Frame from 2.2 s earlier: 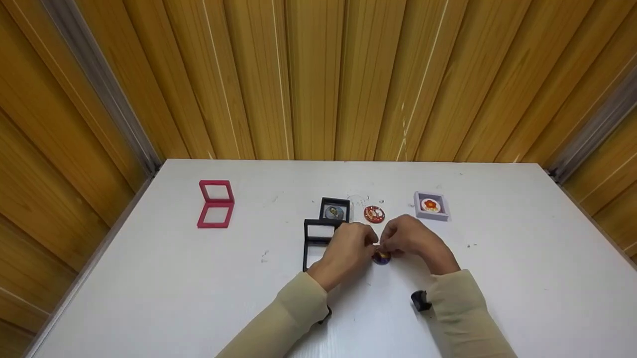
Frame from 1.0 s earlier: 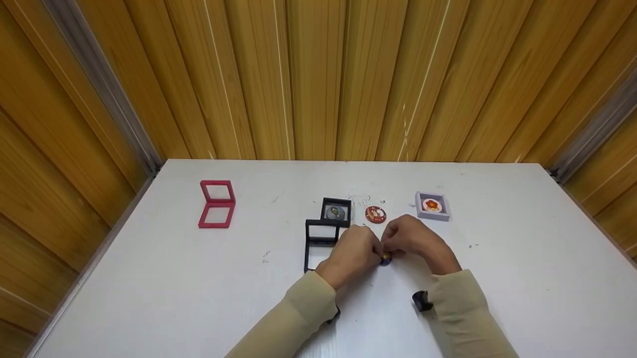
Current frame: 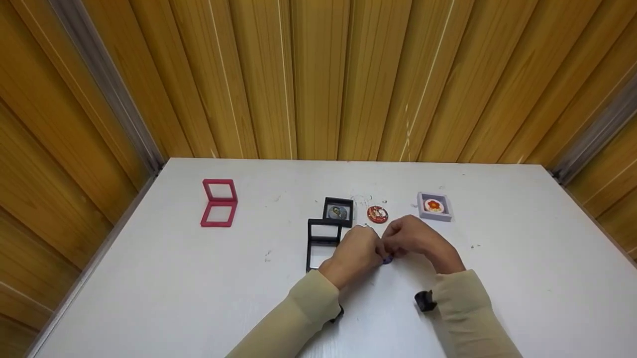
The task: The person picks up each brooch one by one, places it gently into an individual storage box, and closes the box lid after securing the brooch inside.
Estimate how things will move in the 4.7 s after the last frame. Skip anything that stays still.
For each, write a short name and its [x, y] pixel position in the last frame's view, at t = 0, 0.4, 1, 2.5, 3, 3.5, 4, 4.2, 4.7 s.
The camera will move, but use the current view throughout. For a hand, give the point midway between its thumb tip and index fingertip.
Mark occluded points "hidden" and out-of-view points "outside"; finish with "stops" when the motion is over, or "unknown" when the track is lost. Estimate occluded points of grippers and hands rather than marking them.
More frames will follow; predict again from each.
purple and orange round brooch: [386, 258] [386, 257] [387, 255] [373, 242] [370, 242] [363, 246] [358, 247] [355, 248] [351, 253]
black hinged display box: [322, 246] [322, 246] [322, 246] [322, 246] [324, 247] [324, 247] [330, 247] [333, 247] [341, 247]
left hand: [390, 260] [387, 261] [389, 260] [344, 216] [328, 221] [326, 225] [330, 227] [335, 227] [341, 227]
right hand: [389, 251] [388, 251] [390, 249] [379, 237] [375, 238] [369, 241] [363, 242] [361, 242] [357, 248]

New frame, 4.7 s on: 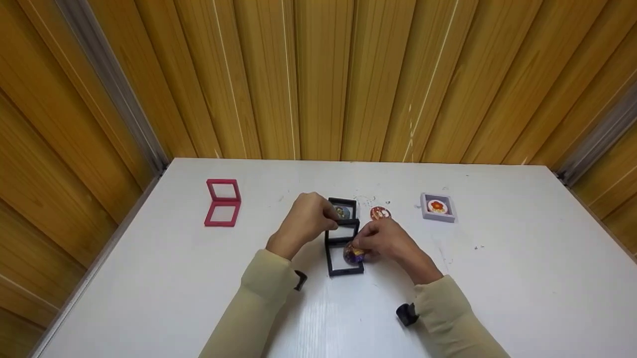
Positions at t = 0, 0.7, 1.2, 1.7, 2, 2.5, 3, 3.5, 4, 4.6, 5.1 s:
left hand: [344, 227] [344, 228] [344, 228] [345, 228] [345, 228] [344, 228] [344, 228] [344, 229] [345, 237] [346, 242] [346, 253]

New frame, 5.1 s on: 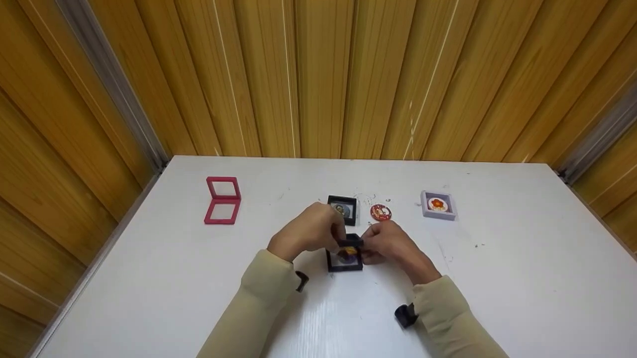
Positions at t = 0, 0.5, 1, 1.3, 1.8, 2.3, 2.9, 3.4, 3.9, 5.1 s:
left hand: [346, 251] [343, 259] [343, 262] [344, 263] [348, 262] [332, 237] [333, 245] stops

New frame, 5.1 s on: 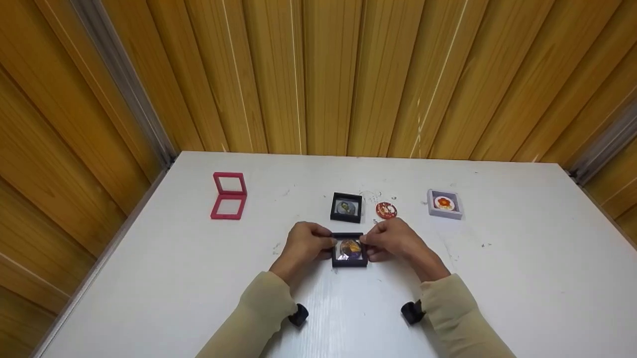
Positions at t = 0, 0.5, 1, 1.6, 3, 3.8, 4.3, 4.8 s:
purple and orange round brooch: [350, 249] [350, 249] [350, 249] [350, 249] [335, 243] [299, 230] [294, 222] [293, 211]
black hinged display box: [349, 250] [349, 250] [349, 250] [349, 250] [333, 244] [296, 230] [292, 222] [292, 212]
left hand: [339, 243] [339, 243] [339, 243] [340, 243] [324, 236] [289, 221] [284, 213] [284, 208]
right hand: [367, 246] [368, 245] [367, 245] [367, 246] [353, 242] [317, 229] [313, 222] [312, 214]

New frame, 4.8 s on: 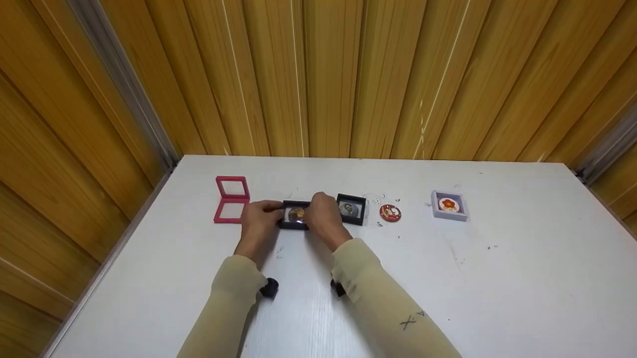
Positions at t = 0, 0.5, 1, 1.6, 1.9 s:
left hand: [287, 212] [289, 208] [289, 206] [282, 198] [270, 186]
right hand: [315, 217] [316, 210] [319, 211] [323, 203] [342, 198]

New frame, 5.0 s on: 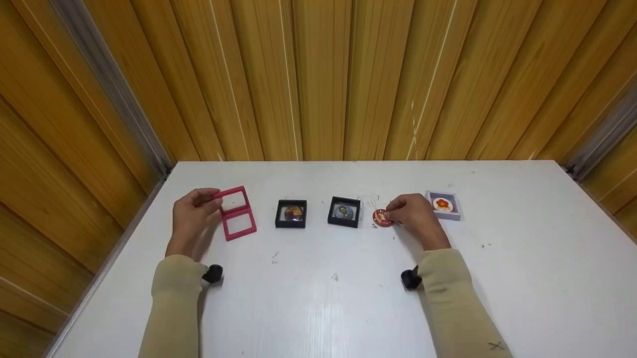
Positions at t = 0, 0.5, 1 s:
pink hinged display box: [236, 213] [239, 221] [247, 228]
left hand: [224, 198] [229, 205] [239, 211]

